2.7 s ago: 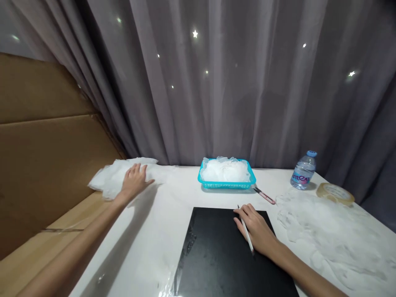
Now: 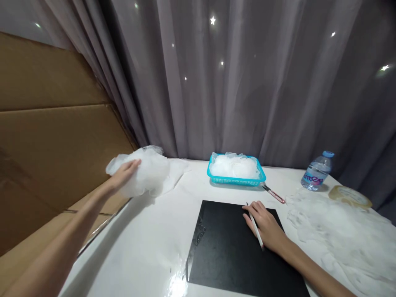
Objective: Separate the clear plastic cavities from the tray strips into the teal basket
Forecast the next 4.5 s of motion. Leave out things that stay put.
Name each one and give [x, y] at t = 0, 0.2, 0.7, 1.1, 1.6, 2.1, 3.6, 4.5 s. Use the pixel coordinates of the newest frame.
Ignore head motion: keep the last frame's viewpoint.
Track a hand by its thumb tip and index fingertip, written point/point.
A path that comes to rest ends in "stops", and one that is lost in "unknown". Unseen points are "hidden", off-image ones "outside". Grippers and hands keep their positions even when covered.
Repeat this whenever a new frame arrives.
white craft knife: [256, 229] [255, 227] [256, 227] [258, 232] [214, 198] [247, 151] [271, 221] [260, 218]
clear plastic cavity sheet: [144, 172] [144, 172] [142, 167] [141, 162] [179, 182] [205, 179] [222, 247] [219, 248]
right hand: [247, 213]/[242, 210] [246, 213]/[242, 210] [247, 214]/[242, 210] [242, 217]/[240, 211] [192, 196]/[210, 175] [232, 153]/[230, 151] [275, 212]/[260, 202] [277, 196]/[275, 199]

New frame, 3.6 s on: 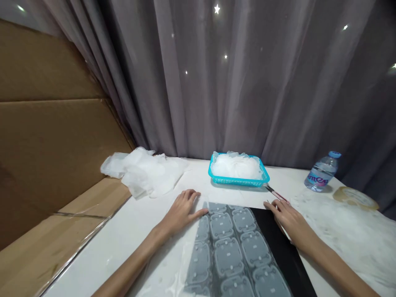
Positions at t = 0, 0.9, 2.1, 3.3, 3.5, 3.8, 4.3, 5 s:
white craft knife: [282, 226] [268, 223] stops
pink thread snips: [277, 194] [274, 193] [207, 214] [207, 210] [208, 207] [207, 205] [204, 203] [205, 210]
clear plastic cavity sheet: [226, 252] [224, 254] [209, 258] [214, 258] [214, 258] stops
left hand: [207, 208]/[203, 195] [203, 203]/[199, 203] [199, 200]/[196, 206] [201, 201]/[200, 208] [201, 204]/[201, 210] [201, 202]/[200, 210] [197, 200]/[193, 213] [193, 198]/[192, 206]
right hand: [280, 213]/[264, 203] [282, 197]/[279, 200] [211, 208]/[204, 224] [211, 205]/[207, 220] [211, 204]/[207, 218] [212, 201]/[207, 217] [207, 197]/[205, 214] [209, 205]/[206, 225]

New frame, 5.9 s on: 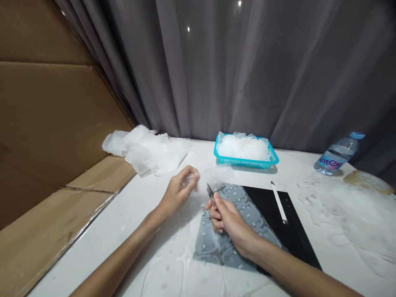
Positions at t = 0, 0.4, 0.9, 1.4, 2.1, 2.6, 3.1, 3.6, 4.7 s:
pink thread snips: [212, 196] [212, 192] [219, 189] [207, 187] [224, 173] [244, 183] [270, 184] [253, 214] [256, 260]
clear plastic cavity sheet: [218, 238] [219, 238] [220, 238] [220, 235] [228, 231] [232, 229] [258, 229] [253, 229] [258, 221]
clear plastic cavity strip: hidden hidden hidden hidden hidden hidden [191, 228] [194, 222] [192, 218]
left hand: [199, 175]/[197, 180] [200, 175]/[198, 180] [197, 177]/[194, 183] [197, 183]/[196, 189] [190, 169]/[190, 172] [193, 171]/[194, 169] [204, 163]/[205, 165] [232, 276]/[226, 246] [222, 256]/[226, 257]
right hand: [215, 192]/[208, 209] [215, 188]/[209, 205] [221, 184]/[215, 202] [209, 179]/[204, 198] [226, 170]/[224, 186] [237, 195]/[245, 195] [265, 189]/[272, 191] [258, 218]/[257, 226] [248, 266]/[244, 258]

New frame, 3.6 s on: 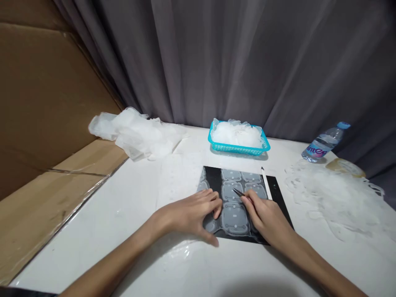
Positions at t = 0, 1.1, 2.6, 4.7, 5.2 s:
pink thread snips: [241, 195] [241, 232] [221, 232] [236, 198] [239, 209]
clear plastic cavity sheet: [240, 208] [245, 202] [249, 208] [243, 206] [243, 206]
clear plastic cavity strip: [186, 202] [183, 199] [184, 196] [130, 124] [132, 139]
left hand: [219, 245]/[215, 222] [211, 230]/[214, 231] [210, 234]/[214, 234] [118, 83]/[111, 86] [123, 120]/[100, 111]
right hand: [244, 198]/[244, 205] [233, 237]/[230, 231] [229, 245]/[220, 237] [238, 204]/[234, 206] [238, 210]/[235, 214]

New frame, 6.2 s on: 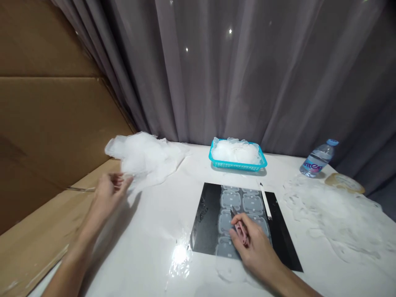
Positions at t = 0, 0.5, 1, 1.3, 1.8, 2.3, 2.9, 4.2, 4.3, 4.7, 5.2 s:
white craft knife: [265, 202] [265, 202] [265, 202] [265, 202] [265, 202] [269, 206] [266, 199] [277, 205] [277, 204] hidden hidden
pink thread snips: [241, 229] [271, 181] [277, 176] stops
clear plastic cavity sheet: [240, 223] [240, 223] [244, 226] [246, 228] [247, 229] [246, 231] [246, 228] stops
left hand: [132, 182]/[122, 180] [184, 190]/[183, 191] [229, 201]/[229, 195] [231, 209]/[232, 197] [234, 215]/[234, 203] [233, 224]/[232, 206] [232, 231]/[229, 208] [249, 270]/[254, 218] [250, 271]/[253, 220] [249, 280]/[246, 230] [247, 282]/[255, 218]
right hand: [232, 230]/[233, 229] [272, 182]/[269, 177] [277, 178]/[277, 178] [276, 180]/[277, 181] [259, 186]/[263, 184] [260, 186]/[260, 185] [263, 187]/[260, 184] [272, 202]/[263, 188] [273, 203]/[263, 188] [273, 201]/[264, 187] [271, 197]/[265, 187]

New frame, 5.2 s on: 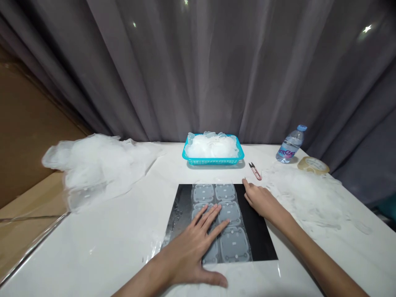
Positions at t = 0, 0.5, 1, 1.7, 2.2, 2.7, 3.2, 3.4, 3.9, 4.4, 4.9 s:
white craft knife: hidden hidden hidden hidden [250, 190] [239, 199] [254, 208] [250, 212] [251, 210] [249, 211] [251, 214]
left hand: [223, 293]/[231, 220] [223, 291]/[230, 221] [223, 296]/[230, 223] [224, 287]/[230, 222] outside/[231, 226] outside/[231, 253] [229, 219]/[218, 189] [228, 222]/[217, 190] [230, 221]/[224, 191] stops
right hand: [249, 192]/[243, 182] [247, 192]/[243, 182] [247, 194]/[244, 183] [249, 193]/[243, 184] [249, 189]/[240, 182] [239, 197]/[235, 196] [239, 202]/[232, 207] [231, 213]/[231, 213] [230, 213]/[232, 214] stops

